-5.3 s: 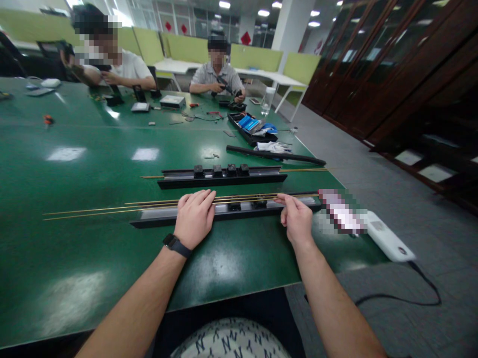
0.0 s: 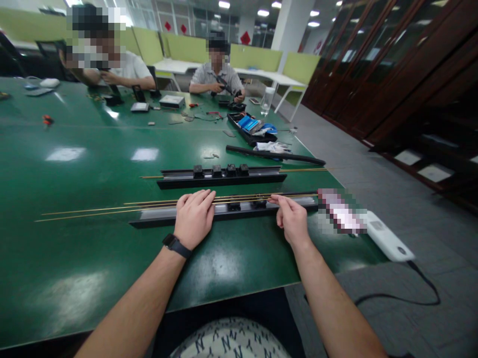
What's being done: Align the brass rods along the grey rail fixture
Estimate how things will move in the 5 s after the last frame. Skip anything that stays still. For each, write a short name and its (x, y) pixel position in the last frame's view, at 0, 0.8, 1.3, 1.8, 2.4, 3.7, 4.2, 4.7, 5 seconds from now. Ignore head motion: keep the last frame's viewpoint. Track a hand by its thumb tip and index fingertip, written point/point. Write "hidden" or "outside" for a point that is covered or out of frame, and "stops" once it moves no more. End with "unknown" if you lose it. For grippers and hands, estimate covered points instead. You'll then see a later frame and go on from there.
long thin brass rod: (157, 209) (157, 209) (157, 209) (157, 209) (165, 209) (155, 209) (162, 209) (169, 208) (166, 209)
right hand: (280, 196)/(272, 196) (280, 196)/(271, 196) (279, 196)/(271, 196) (280, 196)/(272, 196) (288, 194)/(280, 195) (280, 196)/(271, 196) (285, 194)/(277, 195) (293, 194)/(285, 194) (289, 194)/(281, 194)

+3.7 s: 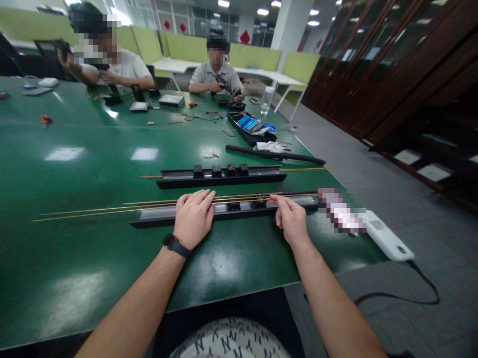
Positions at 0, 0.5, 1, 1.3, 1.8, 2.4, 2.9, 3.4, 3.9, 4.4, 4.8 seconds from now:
long thin brass rod: (155, 209) (161, 209) (169, 208) (165, 209) (157, 209) (162, 208) (171, 207) (165, 209) (159, 209) (163, 209) (167, 208)
right hand: (279, 196)/(270, 196) (285, 194)/(277, 194) (293, 193)/(285, 193) (289, 194)/(281, 194) (280, 195)/(272, 195) (286, 193)/(278, 194) (295, 193)/(288, 193) (288, 193)/(281, 194) (282, 195)/(275, 195) (287, 193)/(279, 194) (292, 193)/(284, 194)

